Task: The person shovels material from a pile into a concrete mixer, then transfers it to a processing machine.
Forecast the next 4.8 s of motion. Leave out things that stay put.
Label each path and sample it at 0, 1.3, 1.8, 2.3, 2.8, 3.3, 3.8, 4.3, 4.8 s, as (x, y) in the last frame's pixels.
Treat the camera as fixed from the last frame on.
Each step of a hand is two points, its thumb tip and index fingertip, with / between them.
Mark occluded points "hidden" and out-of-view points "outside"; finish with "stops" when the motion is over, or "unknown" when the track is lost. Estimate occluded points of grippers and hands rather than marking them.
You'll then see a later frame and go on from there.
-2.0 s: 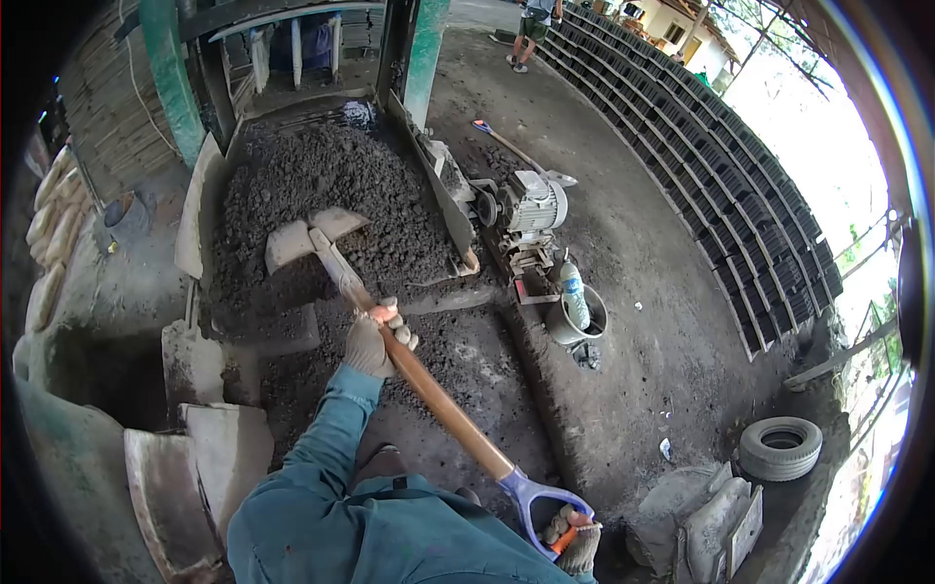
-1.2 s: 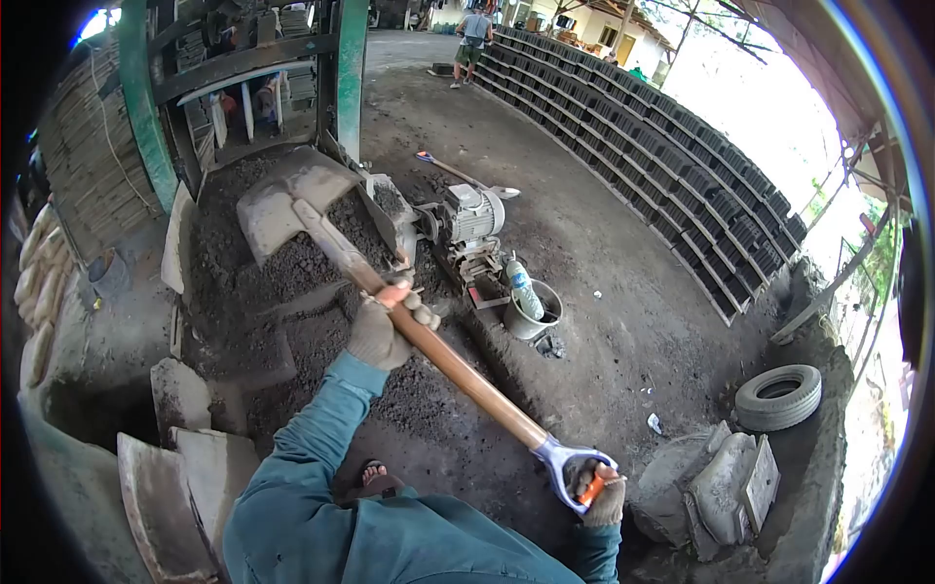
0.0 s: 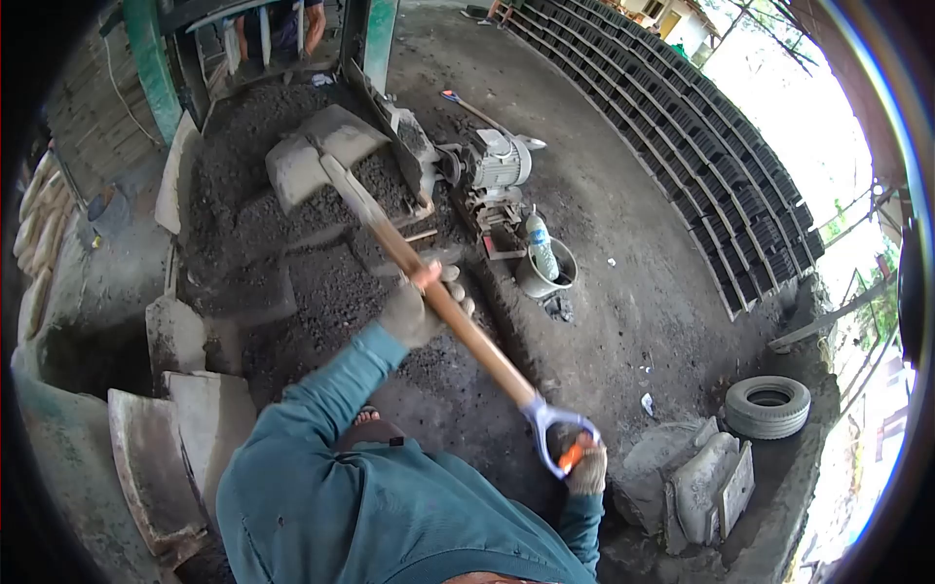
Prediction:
shovel with wooden shaft and blue D-grip: (438, 299) (482, 302) (348, 309) (346, 215) (401, 427) (314, 310) (399, 271) (333, 315) (385, 315)
left hand: (437, 260)/(447, 271) (394, 201)/(436, 216) (312, 272)/(400, 270) (286, 166)/(294, 175) (394, 408)/(399, 409) (294, 297)/(300, 297) (342, 261)/(348, 261) (304, 302)/(308, 307) (385, 317)/(385, 320)
right hand: (583, 435)/(571, 436) (696, 463)/(700, 434) unknown

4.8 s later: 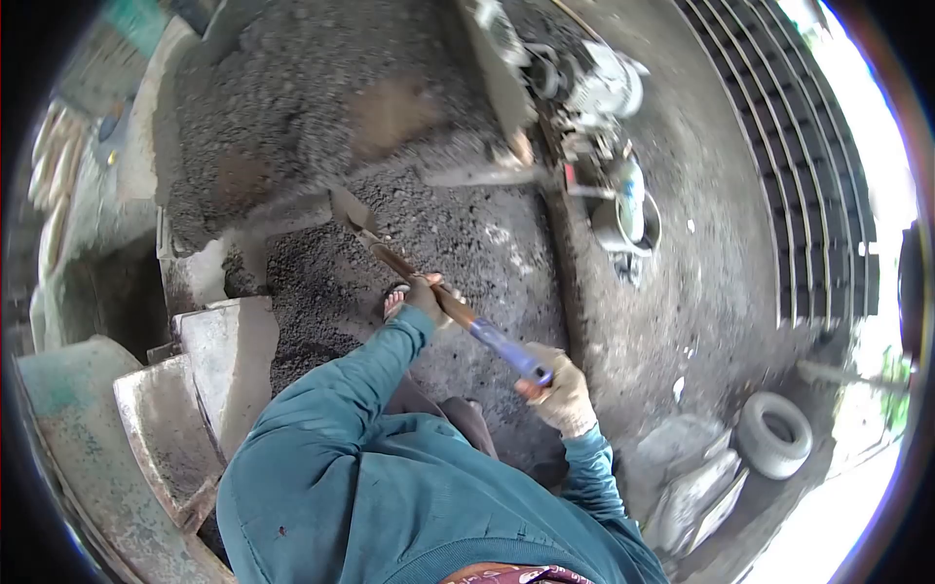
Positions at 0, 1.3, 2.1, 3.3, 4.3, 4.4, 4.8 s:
shovel with wooden shaft and blue D-grip: (438, 296) (479, 345) (426, 289) (482, 434) (477, 249) (473, 245) (479, 267)
left hand: (437, 277)/(436, 281) (482, 359)/(489, 379) (413, 300)/(420, 315) (513, 442)/(509, 451) (475, 247)/(471, 251) (468, 237)/(465, 244) (475, 260)/(473, 267)
right hand: (514, 378)/(523, 366) (512, 428)/(512, 422) (450, 362)/(452, 356) (538, 526)/(539, 521) (509, 327)/(511, 326) (502, 315)/(502, 314) (518, 341)/(517, 341)

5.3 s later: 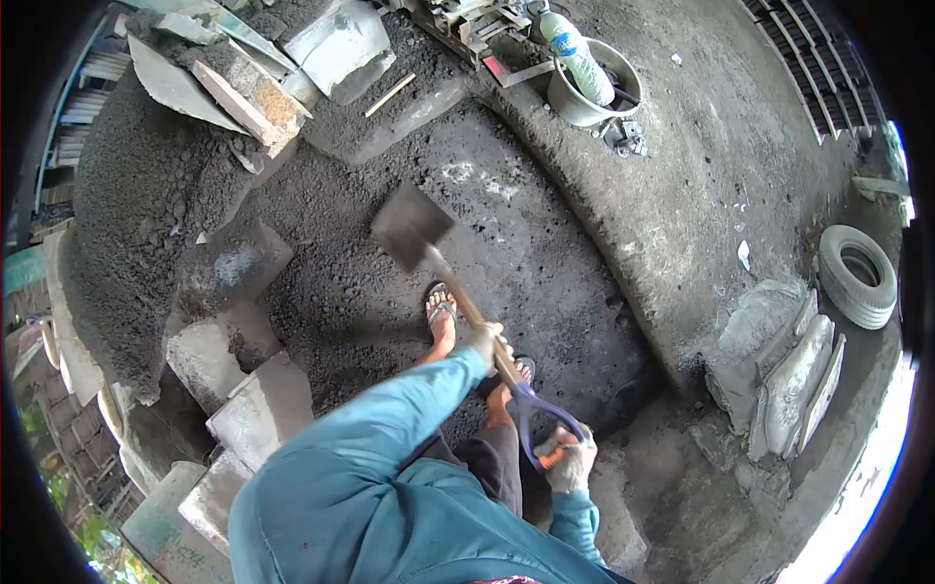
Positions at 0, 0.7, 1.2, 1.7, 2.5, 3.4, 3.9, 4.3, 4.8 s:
shovel with wooden shaft and blue D-grip: (467, 310) (508, 396) (380, 325) (423, 434) (457, 451) (326, 297) (393, 347) (476, 433) (447, 445)
left hand: (494, 317)/(492, 321) (534, 390)/(536, 396) (383, 296)/(388, 307) (415, 411)/(420, 416) (461, 432)/(463, 436) (314, 333)/(327, 344) (395, 323)/(402, 332) (490, 424)/(489, 427) (483, 479)/(488, 486)
right hand: (556, 425)/(556, 422) (601, 482)/(601, 478) (442, 366)/(447, 363) (549, 499)/(552, 492) (590, 525)/(589, 520) (364, 350)/(364, 349) (458, 433)/(456, 428) (555, 514)/(558, 514) (606, 507)/(606, 502)

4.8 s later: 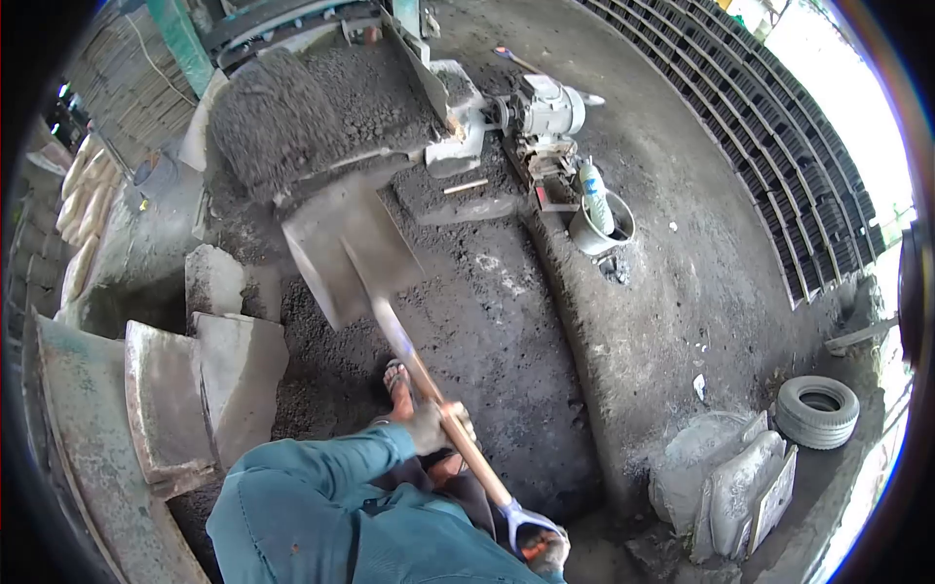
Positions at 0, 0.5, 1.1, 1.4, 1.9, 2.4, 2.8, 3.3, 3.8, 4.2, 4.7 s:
shovel with wooden shaft and blue D-grip: (428, 388) (432, 336) (407, 275) (416, 318) (469, 437) (443, 410) (439, 381) (409, 299) (344, 158) (409, 201) (438, 208)
left hand: (459, 401)/(458, 413) (436, 343)/(437, 355) (358, 338)/(363, 349) (405, 332)/(417, 344) (487, 449)/(487, 442) (476, 415)/(478, 423) (450, 361)/(448, 372) (418, 266)/(415, 272) (332, 97)/(330, 106) (402, 142)/(390, 155) (440, 161)/(434, 167)
right hand: (544, 533)/(544, 530) (472, 394)/(472, 394) (440, 341)/(438, 342) (453, 389)/(450, 390) (553, 517)/(547, 520) (584, 520)/(579, 519) (588, 509)/(596, 489) (620, 486)/(610, 472) (474, 283)/(489, 269) (588, 407)/(589, 395) (583, 425)/(590, 413)

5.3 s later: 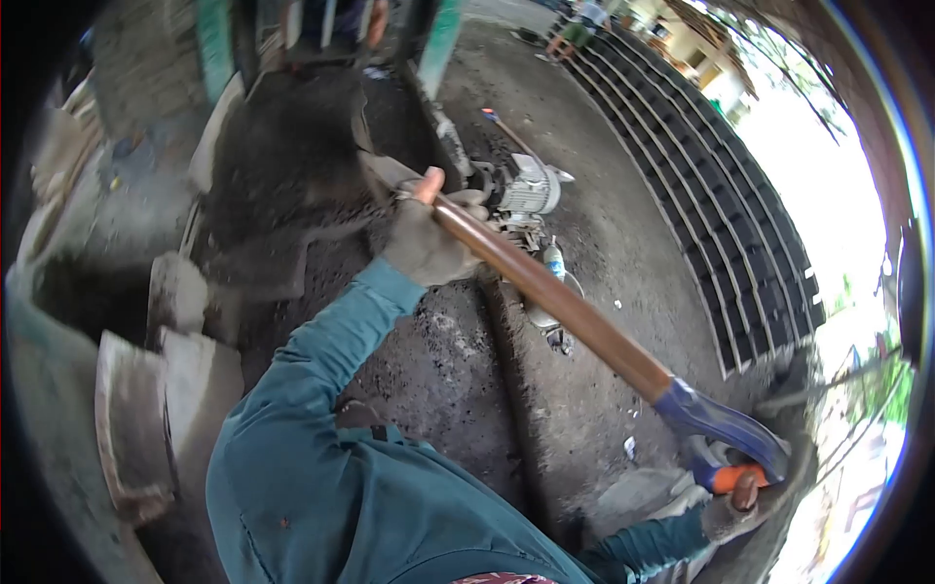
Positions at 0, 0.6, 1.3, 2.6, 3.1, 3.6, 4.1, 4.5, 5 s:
shovel with wooden shaft and blue D-grip: (541, 286) (399, 142) (382, 293) (248, 541) (281, 582) outside outside outside outside
left hand: (431, 172)/(473, 195) (286, 161)/(324, 153) (417, 296)/(425, 287) (237, 500)/(242, 491) (269, 543)/(272, 532) outside (354, 568)/(360, 561) outside outside
right hand: (754, 473)/(796, 431) (699, 39)/(763, 30) (567, 354)/(562, 350) (257, 551)/(245, 557) (309, 566)/(271, 565) outside outside outside outside

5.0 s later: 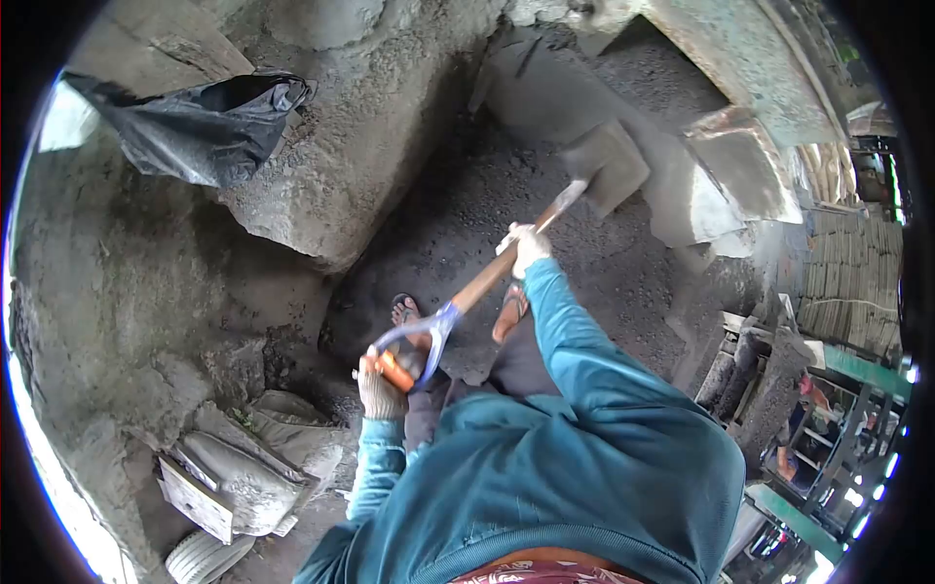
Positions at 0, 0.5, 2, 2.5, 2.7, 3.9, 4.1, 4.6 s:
shovel with wooden shaft and blue D-grip: (501, 264) (411, 275) (561, 281) (439, 256) (454, 243) (772, 345) (655, 290) (449, 302)
left hand: (366, 348)/(389, 351) (350, 385)/(367, 372) (421, 294)/(439, 304) (355, 322)/(359, 323) (365, 302)/(374, 305) (694, 339)/(685, 315) (492, 270)/(499, 287) (345, 365)/(358, 365)
right hand: (513, 225)/(513, 225) (401, 269)/(402, 273) (588, 256)/(588, 260) (433, 244)/(435, 249) (455, 224)/(454, 227) (791, 342)/(788, 333) (664, 272)/(662, 275) (436, 297)/(437, 299)

